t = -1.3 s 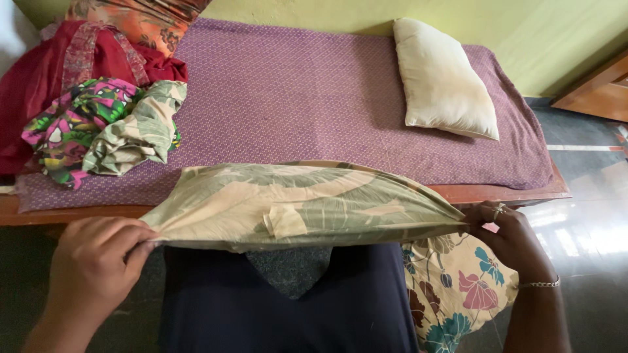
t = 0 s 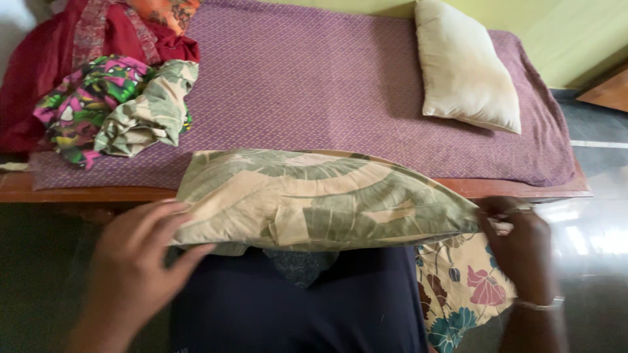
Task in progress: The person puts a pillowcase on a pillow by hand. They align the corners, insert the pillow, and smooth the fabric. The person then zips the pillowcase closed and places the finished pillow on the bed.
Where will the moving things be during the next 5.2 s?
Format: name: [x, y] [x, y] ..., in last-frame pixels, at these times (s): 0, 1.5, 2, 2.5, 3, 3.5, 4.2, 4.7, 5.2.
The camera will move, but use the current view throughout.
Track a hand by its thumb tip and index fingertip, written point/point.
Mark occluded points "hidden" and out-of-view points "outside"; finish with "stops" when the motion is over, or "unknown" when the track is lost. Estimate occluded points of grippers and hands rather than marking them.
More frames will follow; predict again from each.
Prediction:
green and beige leaf-print pillow: [319, 201] [309, 191] [307, 146] [298, 180] [296, 193] [297, 195] [299, 195] [306, 195] [310, 184]
small cream fabric scrap: [291, 224] [291, 224] [291, 224] [291, 224] [291, 224] [250, 245] [271, 256] [265, 271] [330, 306]
left hand: [211, 254]/[190, 221] [251, 195]/[260, 176] [233, 119]/[253, 103] [205, 199]/[199, 136] [247, 221]/[243, 197] [243, 221]/[242, 208] [275, 246]/[280, 257] [268, 251]/[269, 258] [320, 308]/[321, 306]
right hand: [470, 217]/[475, 203] [400, 204]/[382, 174] [408, 139]/[400, 130] [416, 206]/[414, 163] [383, 214]/[393, 181] [287, 246]/[286, 237] [300, 263]/[305, 259] [237, 230]/[245, 220] [230, 176]/[247, 183]

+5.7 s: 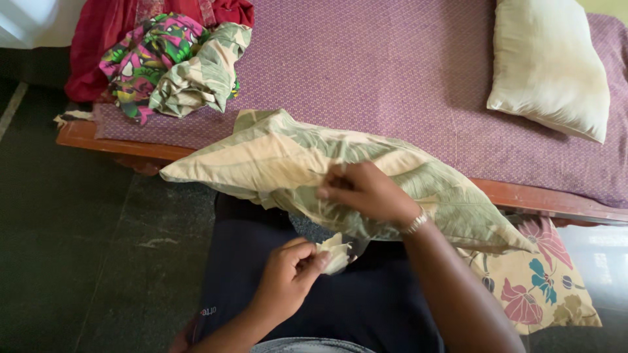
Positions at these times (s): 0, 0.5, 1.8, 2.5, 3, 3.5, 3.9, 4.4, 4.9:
small cream fabric scrap: [334, 254] [326, 259] [322, 266] [222, 190] [142, 93] [153, 75] stops
left hand: [328, 256]/[317, 265] [321, 259]/[307, 271] [314, 262]/[314, 272] [222, 199]/[226, 193] [164, 111]/[163, 111] [288, 210]/[286, 194] [316, 205]/[308, 206] [320, 206]/[314, 204] [323, 206]/[318, 203]
right hand: [320, 195]/[326, 193] [332, 262]/[330, 252] [333, 262]/[325, 256] [324, 266]/[314, 246] [340, 247]/[335, 233] [341, 235]/[342, 228] [326, 234]/[330, 224] [334, 226]/[334, 222] [329, 231]/[321, 220]

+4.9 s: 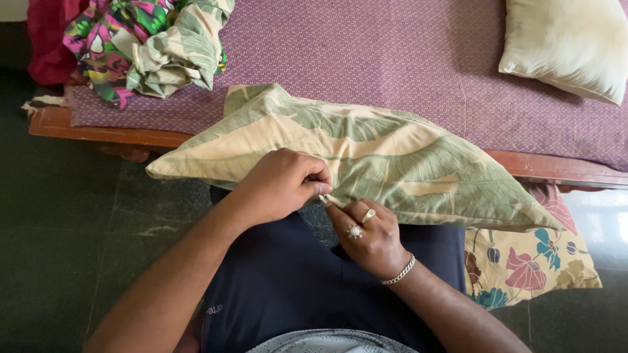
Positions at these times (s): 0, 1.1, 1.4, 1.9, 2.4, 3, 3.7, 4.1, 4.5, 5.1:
left hand: [329, 189]/[324, 185] [331, 196]/[323, 195] [329, 200]/[322, 195] [255, 187]/[260, 176] [222, 176]/[229, 174] [305, 204]/[303, 196] [301, 201]/[303, 196] [300, 192]/[302, 189] [306, 199]/[299, 185] [174, 167]/[174, 157]
right hand: [336, 215]/[327, 205] [328, 227]/[318, 221] [330, 227]/[324, 223] [384, 214]/[383, 200] [401, 208]/[394, 200] [359, 214]/[361, 206] [327, 209]/[330, 200] [330, 203]/[329, 194] [358, 211]/[365, 200] [535, 217]/[543, 213]

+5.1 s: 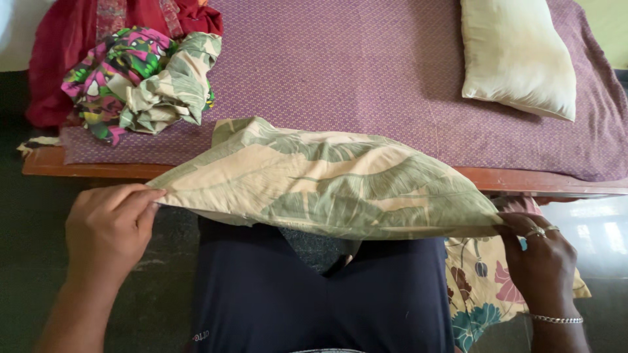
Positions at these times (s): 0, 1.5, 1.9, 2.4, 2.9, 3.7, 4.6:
green and beige leaf-print pillow: [329, 182] [324, 180] [321, 193] [318, 197] [316, 172] [306, 119] [311, 129]
left hand: [159, 202]/[158, 193] [216, 193]/[236, 158] [215, 221]/[237, 196] [210, 243]/[232, 212] [210, 179]/[231, 167] [283, 138]/[268, 104] [280, 139]/[264, 137]
right hand: [498, 225]/[504, 220] [415, 218]/[408, 171] [432, 242]/[405, 209] [425, 262]/[405, 222] [445, 206]/[432, 181] [367, 140]/[393, 109] [398, 143]/[417, 151]

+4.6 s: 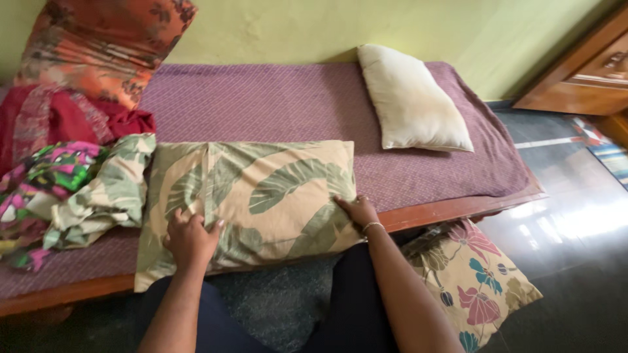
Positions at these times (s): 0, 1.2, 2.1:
left hand: [219, 222]/[201, 224] [230, 228]/[184, 212] [230, 212]/[179, 225]
right hand: [335, 199]/[356, 202] [337, 200]/[344, 211] [342, 200]/[339, 201]

